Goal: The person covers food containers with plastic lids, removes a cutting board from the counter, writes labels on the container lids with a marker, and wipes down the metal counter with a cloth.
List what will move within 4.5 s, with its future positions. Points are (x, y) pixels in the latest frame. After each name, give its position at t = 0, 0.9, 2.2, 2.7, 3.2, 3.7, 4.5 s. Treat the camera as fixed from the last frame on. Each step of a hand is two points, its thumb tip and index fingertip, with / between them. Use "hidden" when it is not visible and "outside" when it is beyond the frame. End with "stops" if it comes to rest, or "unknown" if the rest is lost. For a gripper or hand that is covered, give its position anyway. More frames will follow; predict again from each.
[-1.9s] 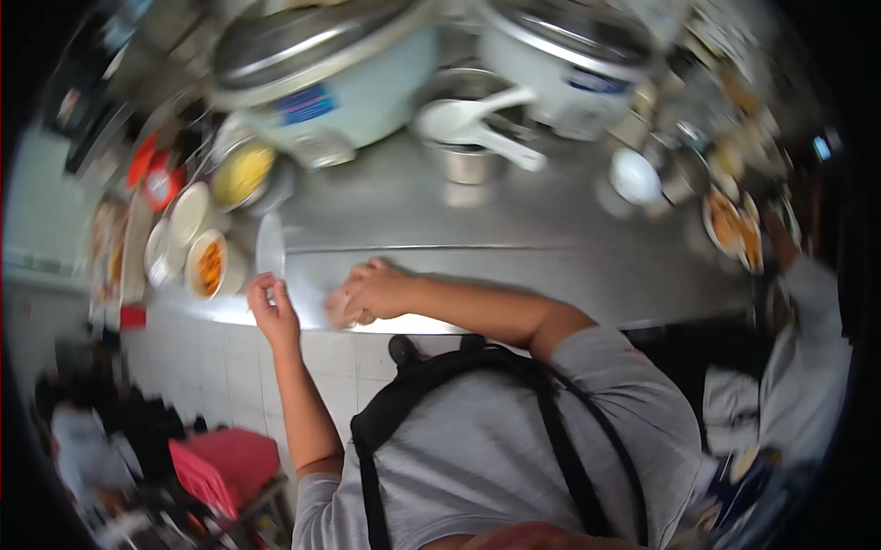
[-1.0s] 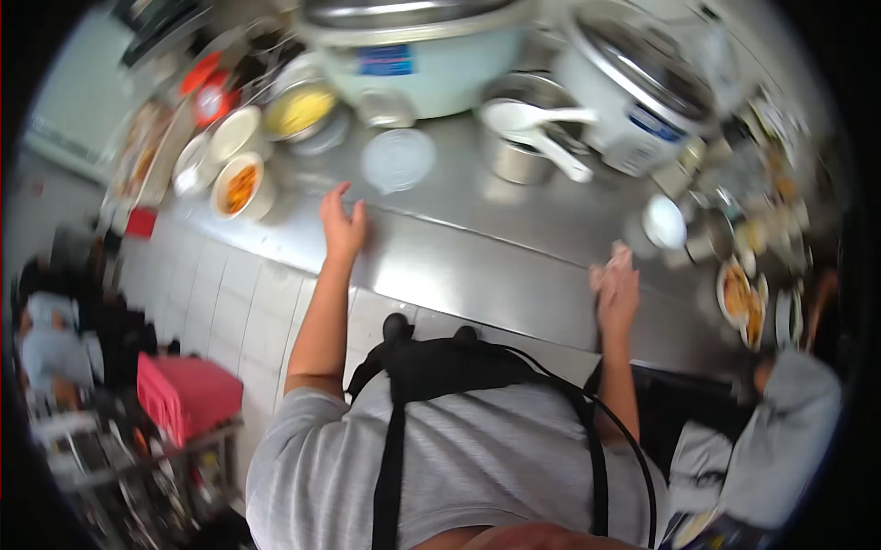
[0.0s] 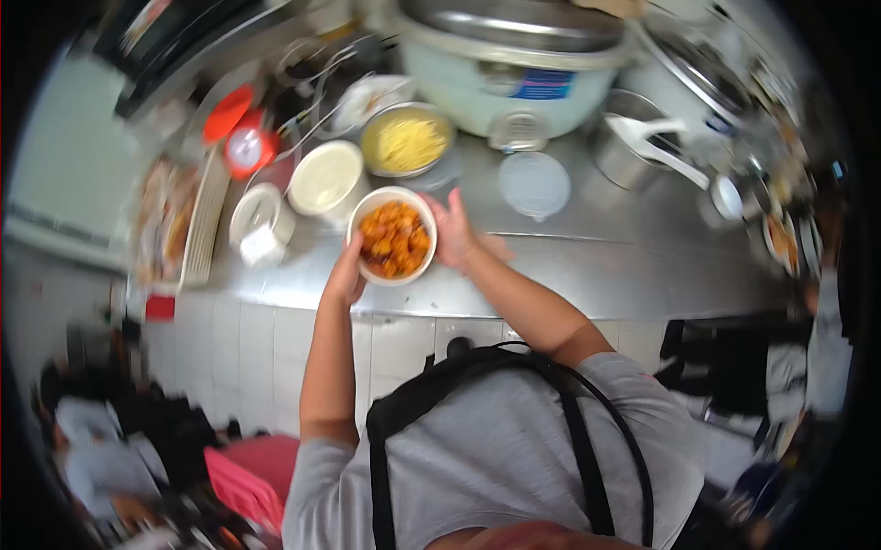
white paper bowl of orange food: (392, 236) (660, 264) (626, 225) (597, 252) (592, 246) (591, 247) (556, 233)
pink cloth: (491, 249) (491, 249) (491, 249) (491, 249) (491, 249) (594, 240) (591, 254)
left hand: (359, 234)/(369, 226) (609, 243)/(611, 230) (587, 200)/(593, 199) (566, 222)/(560, 210) (561, 222)/(553, 210) (556, 226)/(552, 219) (497, 221)/(514, 216)
right hand: (449, 190)/(405, 195) (689, 232)/(690, 210) (653, 203)/(637, 193) (590, 194)/(587, 185) (623, 217)/(620, 210) (633, 245)/(626, 240) (620, 251)/(637, 241)

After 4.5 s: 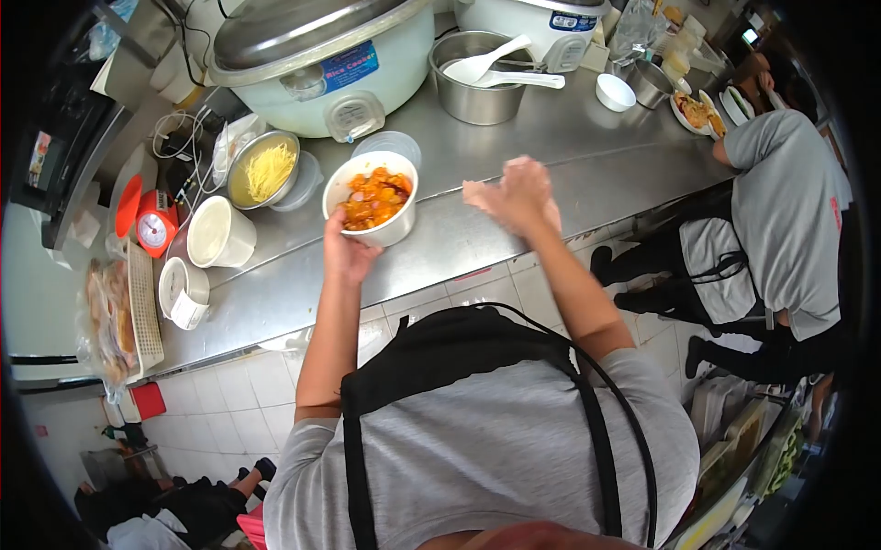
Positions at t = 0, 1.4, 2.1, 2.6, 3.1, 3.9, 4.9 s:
white paper bowl of orange food: (372, 199) (197, 381) (273, 269) (306, 249) stops
clear round plastic lid: (388, 148) (388, 148) (388, 148) (388, 148) (388, 148) (364, 177) (370, 159)
pink cloth: (496, 201) (292, 223) (298, 226) (328, 205) (462, 190) stops
left hand: (340, 209)/(362, 197) (188, 410)/(193, 391) (262, 289)/(266, 287) (271, 231)/(273, 225) (269, 238)/(274, 239) (333, 194)/(353, 203) (351, 183)/(367, 192)
right hand: (495, 186)/(512, 170) (290, 257)/(283, 245) (293, 239)/(291, 221) (303, 194)/(307, 195) (416, 158)/(422, 153) (401, 175)/(407, 166) (374, 226)/(375, 209)

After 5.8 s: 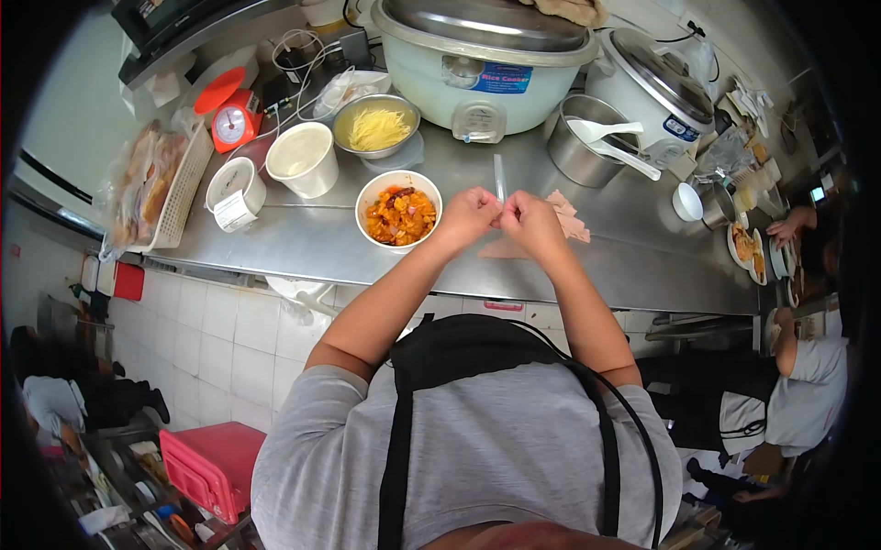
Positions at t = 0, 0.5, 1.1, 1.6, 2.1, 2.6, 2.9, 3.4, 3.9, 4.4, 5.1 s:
clear round plastic lid: (497, 183) (418, 174) (390, 206) (395, 208) (390, 203) stops
clear round plastic lid: (501, 181) (541, 139) (503, 187) stops
left hand: (502, 203)/(499, 205) (384, 185)/(386, 191) (355, 225)/(355, 228) (364, 179)/(369, 172) (365, 177)/(371, 173) (353, 155)/(338, 139) (500, 134)/(488, 112) (668, 204)/(668, 202) (691, 161)/(688, 170) (685, 170)/(680, 173) (609, 97)/(607, 100)
right hand: (507, 211)/(514, 212) (540, 173)/(543, 171) (393, 191)/(391, 166) (397, 175)/(397, 165) (394, 173)/(396, 154) (471, 292)/(468, 268) (646, 247)/(647, 248) (696, 176)/(696, 178) (700, 170)/(696, 175) (700, 226)/(701, 233) (663, 235)/(663, 241)

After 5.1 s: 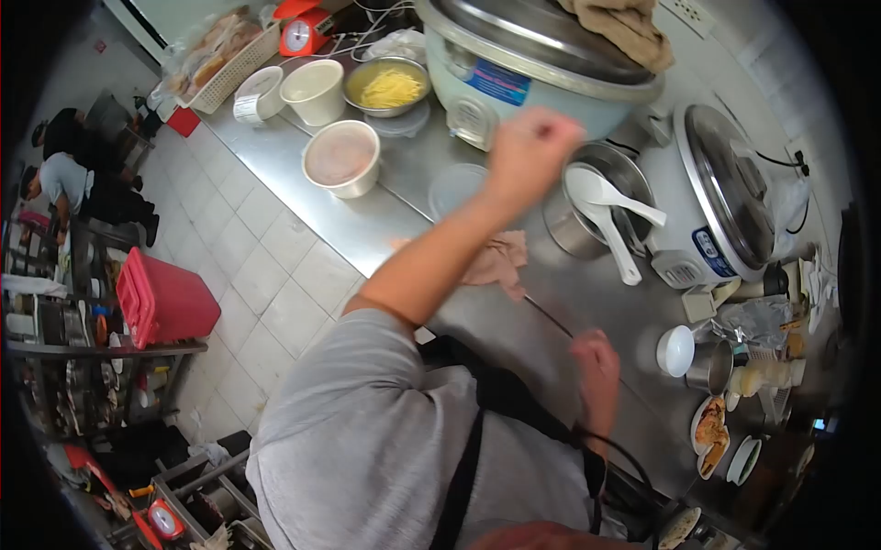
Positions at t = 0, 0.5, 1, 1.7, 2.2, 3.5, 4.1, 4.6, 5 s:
white marker pen: hidden hidden hidden hidden hidden (641, 326) (326, 234) (273, 163) (263, 171)
black marker cap: hidden hidden hidden hidden hidden (593, 328) (308, 260) (258, 185) (248, 192)
left hand: (573, 134)/(572, 138) (316, 111)/(317, 116) (324, 133)/(325, 128) (304, 134)/(329, 140) (326, 148)/(325, 159) (262, 146)/(255, 147) (234, 128)/(236, 128) stops
right hand: (577, 347)/(574, 354) (375, 199)/(378, 208) (381, 185)/(397, 186) (365, 158)/(385, 149) (762, 318)/(759, 313) (679, 322)/(685, 309) (316, 237)/(319, 243) (267, 157)/(273, 165) (255, 172)/(262, 174)

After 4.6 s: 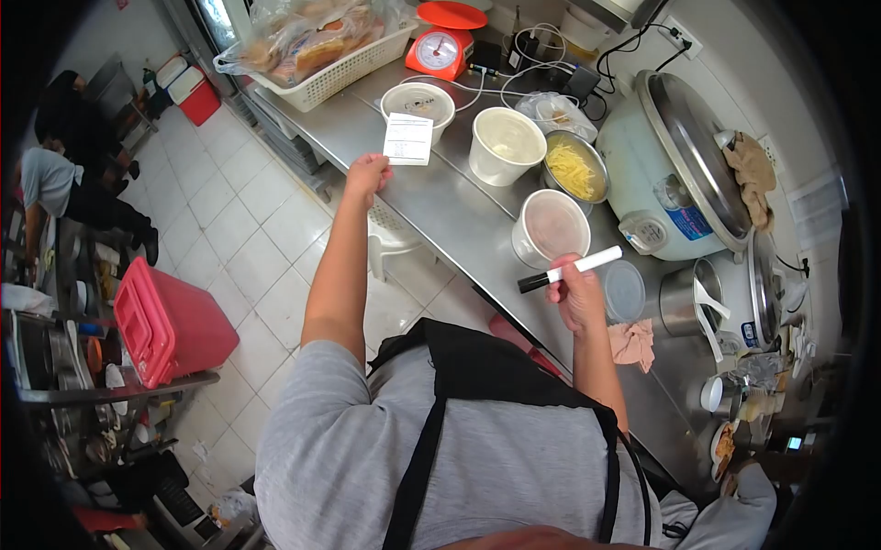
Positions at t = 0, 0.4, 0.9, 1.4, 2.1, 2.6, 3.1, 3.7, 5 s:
white marker pen: (571, 269) (541, 267) (540, 256) (636, 223) (591, 224) (594, 225) (604, 221) (606, 220) (615, 218)
black marker cap: (533, 283) (505, 284) (502, 272) (506, 239) (515, 227) stops
left hand: (387, 159)/(387, 159) (385, 161)/(386, 160) (442, 202)/(438, 200) (527, 250)/(517, 260) (541, 236)/(525, 235) stops
right hand: (568, 261)/(557, 266) (531, 266)/(527, 266) (525, 253)/(523, 258) (625, 216)/(615, 219) (562, 224)/(568, 226) (564, 224)/(571, 225) (572, 221)/(578, 222) (576, 219)/(581, 221) (589, 215)/(595, 216)

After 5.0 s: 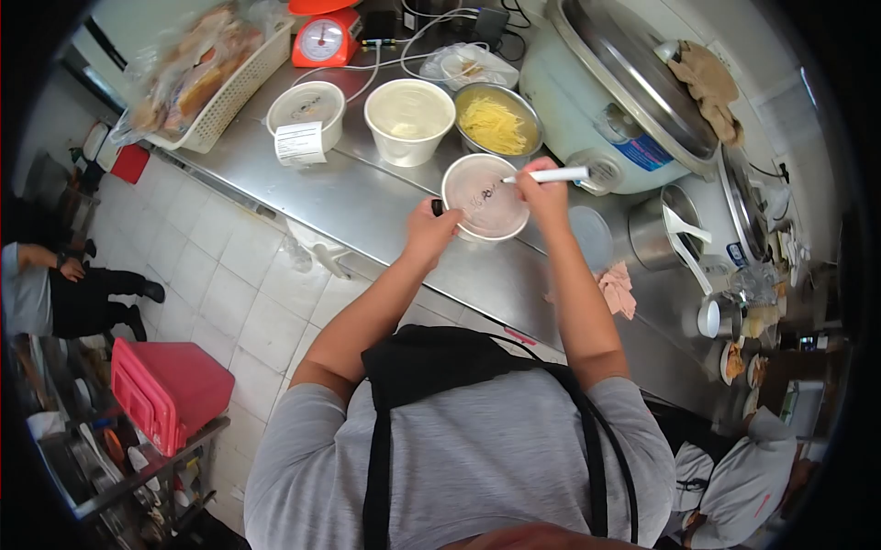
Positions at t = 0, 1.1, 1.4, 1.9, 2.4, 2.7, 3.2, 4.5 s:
white paper bowl of orange food: (485, 199) (295, 93) (295, 93) (295, 93) (295, 93) (295, 93) (295, 93) hidden
clear round plastic lid: (485, 197) (291, 80) (291, 80) (291, 80) (291, 80) (291, 80) (291, 80) hidden
white marker pen: (548, 175) (559, 199) (616, 257) (726, 347) (771, 308) (759, 260) (752, 257) hidden
black marker cap: (438, 208) (426, 192) (527, 242) (682, 320) hidden hidden hidden hidden
left hand: (461, 211)/(452, 211) (442, 191)/(425, 190) (538, 248)/(541, 224) (681, 328)/(695, 305) (719, 330)/(730, 303) (696, 329)/(701, 313) (717, 302)/(712, 302) (652, 144)/(644, 144)
right hand: (518, 175)/(527, 174) (530, 189)/(527, 191) (579, 244)/(572, 244) (709, 329)/(707, 334) (761, 290)/(758, 293) (748, 251)/(748, 255) (734, 277)/(726, 283) (655, 311)/(649, 315)

